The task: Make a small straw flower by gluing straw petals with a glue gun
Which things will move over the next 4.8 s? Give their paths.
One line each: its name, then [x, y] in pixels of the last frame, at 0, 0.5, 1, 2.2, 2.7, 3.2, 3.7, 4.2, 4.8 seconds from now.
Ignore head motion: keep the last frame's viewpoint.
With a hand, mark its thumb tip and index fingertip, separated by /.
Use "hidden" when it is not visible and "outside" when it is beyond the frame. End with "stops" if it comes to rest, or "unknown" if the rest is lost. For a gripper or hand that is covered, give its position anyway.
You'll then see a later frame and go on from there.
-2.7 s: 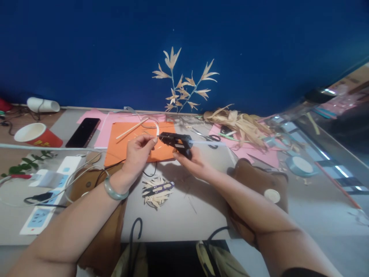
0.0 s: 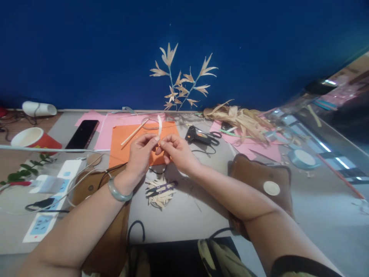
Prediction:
pale straw petal with thin stem: [160, 126] [161, 128] [161, 129] [156, 127] [141, 121] [141, 120] [152, 124] [162, 131] [167, 136]
left hand: [160, 137]/[159, 139] [161, 139]/[161, 139] [161, 140]/[162, 140] [156, 136]/[156, 138] [144, 128]/[141, 131] [144, 128]/[141, 131] [153, 133]/[152, 135] [162, 139]/[160, 142] [167, 144]/[164, 145]
right hand: [160, 141]/[163, 144] [160, 142]/[163, 145] [161, 142]/[164, 145] [174, 138]/[175, 139] [169, 152]/[164, 152] [151, 142]/[151, 143] [166, 136]/[168, 137] [168, 135]/[167, 135] [172, 138]/[171, 127]

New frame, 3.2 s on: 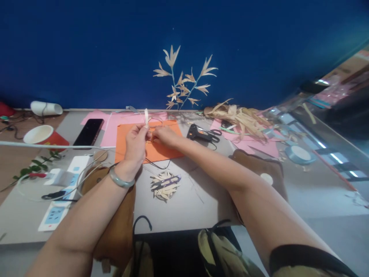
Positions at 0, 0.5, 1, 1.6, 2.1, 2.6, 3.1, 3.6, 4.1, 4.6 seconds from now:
pale straw petal with thin stem: [146, 117] [157, 121] [166, 128] [171, 132] [173, 134] [173, 135] stops
left hand: [149, 125]/[147, 128] [158, 129]/[157, 132] [166, 135]/[164, 138] [171, 139]/[168, 141] [173, 141]/[169, 142] stops
right hand: [155, 139]/[154, 140] [170, 133]/[171, 133] [172, 131]/[171, 131] [176, 134]/[175, 124] [176, 135]/[175, 126] [176, 136]/[176, 129] [177, 137]/[175, 131] [175, 138]/[172, 131] stops

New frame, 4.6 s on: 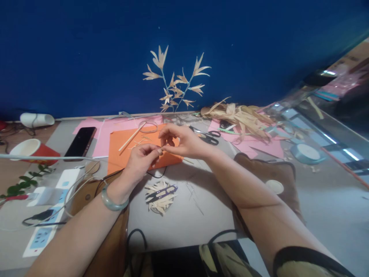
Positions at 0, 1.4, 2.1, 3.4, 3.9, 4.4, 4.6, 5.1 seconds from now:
pale straw petal with thin stem: [162, 145] [160, 132] [158, 131] [161, 131] [160, 132] [159, 133] [158, 131] [162, 131]
left hand: [165, 149]/[161, 153] [158, 144]/[156, 146] [154, 142]/[153, 145] [156, 144]/[156, 145] [157, 144]/[155, 146] [156, 144]/[155, 148] [155, 142]/[156, 146] [159, 144]/[158, 147]
right hand: [164, 147]/[161, 141] [157, 136]/[163, 141] [155, 143]/[158, 142] [155, 142]/[162, 144] [155, 143]/[161, 144] [156, 144]/[159, 145] [156, 140]/[159, 141] [160, 131]/[165, 142]

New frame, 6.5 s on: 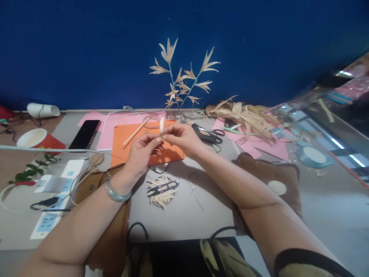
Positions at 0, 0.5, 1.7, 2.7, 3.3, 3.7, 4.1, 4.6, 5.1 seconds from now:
pale straw petal with thin stem: [162, 125] [160, 125] [154, 123] [153, 123] [155, 125] [145, 121] [162, 128] [168, 130] [165, 129]
pale straw petal: hidden hidden hidden hidden [163, 177] [176, 131] [172, 138] [167, 146] [172, 137]
left hand: [164, 138]/[161, 140] [163, 137]/[162, 141] [156, 135]/[154, 137] [156, 134]/[153, 139] [157, 135]/[155, 139] [151, 133]/[150, 135] [163, 140]/[163, 142] [168, 143]/[166, 144] [167, 141]/[164, 143]
right hand: [161, 137]/[162, 135] [160, 137]/[162, 136] [163, 138]/[162, 134] [162, 177]/[163, 174] [166, 174]/[164, 176] [175, 136]/[176, 140] [166, 151]/[164, 151] [165, 143]/[165, 140] [171, 136]/[174, 138]

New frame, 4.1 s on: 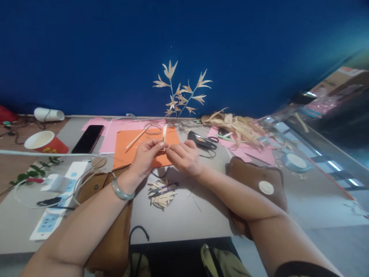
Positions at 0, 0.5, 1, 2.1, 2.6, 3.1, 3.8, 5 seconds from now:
pale straw petal: [173, 141] [168, 148] [174, 141] [175, 140] [177, 140] [177, 140] [172, 146] [174, 143]
right hand: [167, 153]/[165, 154] [167, 146]/[166, 144] [173, 139]/[175, 142] [171, 144]/[172, 144] [173, 140]/[175, 144] [175, 139]/[176, 143] [168, 148]/[168, 151] [169, 144]/[169, 146]

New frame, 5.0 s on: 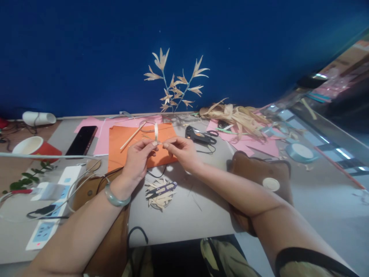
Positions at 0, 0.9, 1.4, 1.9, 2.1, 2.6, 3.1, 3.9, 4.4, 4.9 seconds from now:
pale straw petal with thin stem: [156, 132] [161, 134] [162, 132] [164, 133] [165, 134] [165, 135] [166, 137] [163, 135] [166, 138] [163, 133]
pale straw petal: [168, 142] [170, 139] [174, 136] [174, 136] [172, 138] [170, 140] [171, 139] [170, 138] [172, 141] [175, 135]
left hand: [158, 143]/[156, 144] [162, 146]/[160, 147] [162, 146]/[161, 145] [163, 147]/[162, 147] [164, 147]/[162, 147] [164, 147]/[162, 150] [166, 149]/[163, 151] [163, 147]/[161, 147] [163, 150]/[163, 150] [164, 147]/[161, 146]
right hand: [163, 144]/[163, 145] [165, 142]/[166, 145] [168, 138]/[172, 145] [168, 140]/[172, 145] [166, 142]/[169, 146] [167, 149]/[166, 141] [168, 146]/[170, 145] [166, 147]/[168, 142] [169, 149]/[167, 145] [169, 140]/[173, 142]

